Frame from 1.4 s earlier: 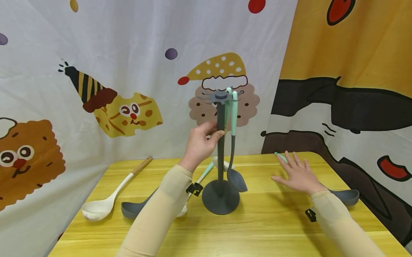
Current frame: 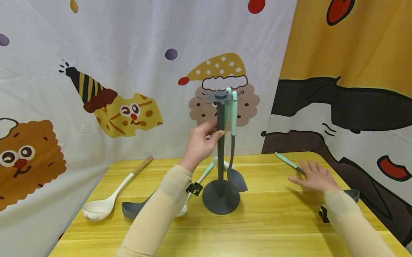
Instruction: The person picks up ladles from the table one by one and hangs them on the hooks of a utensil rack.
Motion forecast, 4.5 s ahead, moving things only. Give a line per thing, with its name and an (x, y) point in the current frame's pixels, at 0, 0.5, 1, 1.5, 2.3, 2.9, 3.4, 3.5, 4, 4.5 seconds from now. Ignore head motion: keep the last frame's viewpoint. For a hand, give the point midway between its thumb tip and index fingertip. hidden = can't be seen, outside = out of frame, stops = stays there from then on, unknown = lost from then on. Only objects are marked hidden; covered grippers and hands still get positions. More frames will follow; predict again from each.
dark gray ladle with mint handle: (301, 171) (301, 171) (309, 177) (309, 177) (305, 177) (303, 178) (297, 172) (296, 171) (292, 160) (287, 150)
right hand: (298, 171) (305, 175) (313, 178) (314, 182) (312, 180) (309, 182) (301, 177) (299, 176) (295, 165) (291, 157)

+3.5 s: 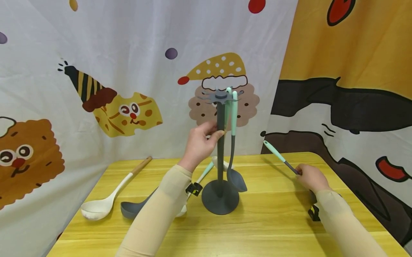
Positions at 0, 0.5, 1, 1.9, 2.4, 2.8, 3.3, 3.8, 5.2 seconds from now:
dark gray ladle with mint handle: (295, 171) (292, 160) (287, 151) (276, 141) (267, 142) (258, 146) (251, 148) (245, 151) (235, 152)
right hand: (299, 176) (294, 165) (291, 157) (277, 150) (268, 152) (259, 156) (252, 159) (246, 162) (242, 164)

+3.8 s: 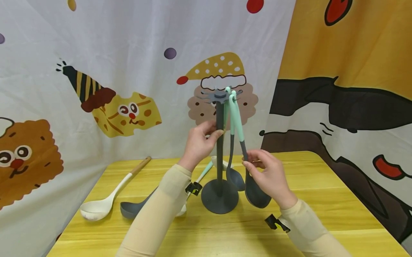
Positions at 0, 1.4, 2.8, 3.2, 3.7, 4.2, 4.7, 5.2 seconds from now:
dark gray ladle with mint handle: (244, 150) (234, 151) (239, 139) (238, 136) stops
right hand: (246, 161) (241, 163) (257, 161) (252, 155) (243, 151) (238, 144) (240, 138) (239, 121)

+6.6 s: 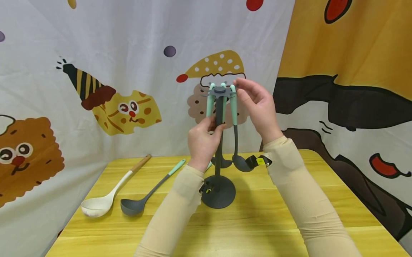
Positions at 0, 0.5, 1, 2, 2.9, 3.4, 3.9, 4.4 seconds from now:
left hand: (224, 121) (224, 122) (224, 122) (199, 134) (180, 148) (178, 152) (177, 159) (173, 165)

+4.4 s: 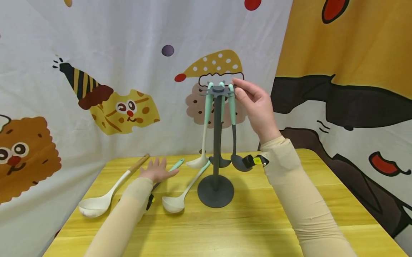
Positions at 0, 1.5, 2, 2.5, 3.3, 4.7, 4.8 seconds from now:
dark gray ladle with mint handle: (156, 186) (159, 182) (160, 182) (160, 180) (158, 163) (173, 136) (173, 135)
left hand: (172, 165) (158, 180) (157, 179) (156, 180) (157, 169) (173, 142) (175, 140)

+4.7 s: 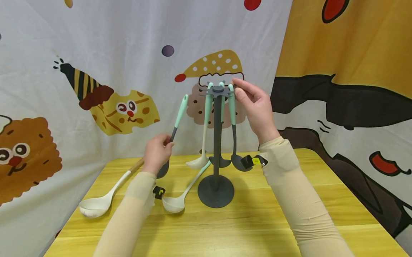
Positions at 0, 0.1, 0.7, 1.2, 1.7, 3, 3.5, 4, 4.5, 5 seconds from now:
dark gray ladle with mint handle: (173, 136) (173, 135) (177, 129) (186, 135) (196, 140) (207, 145) (208, 145) (211, 144) stops
left hand: (173, 142) (175, 140) (180, 136) (189, 145) (199, 151) (210, 155) (211, 154) (214, 152) stops

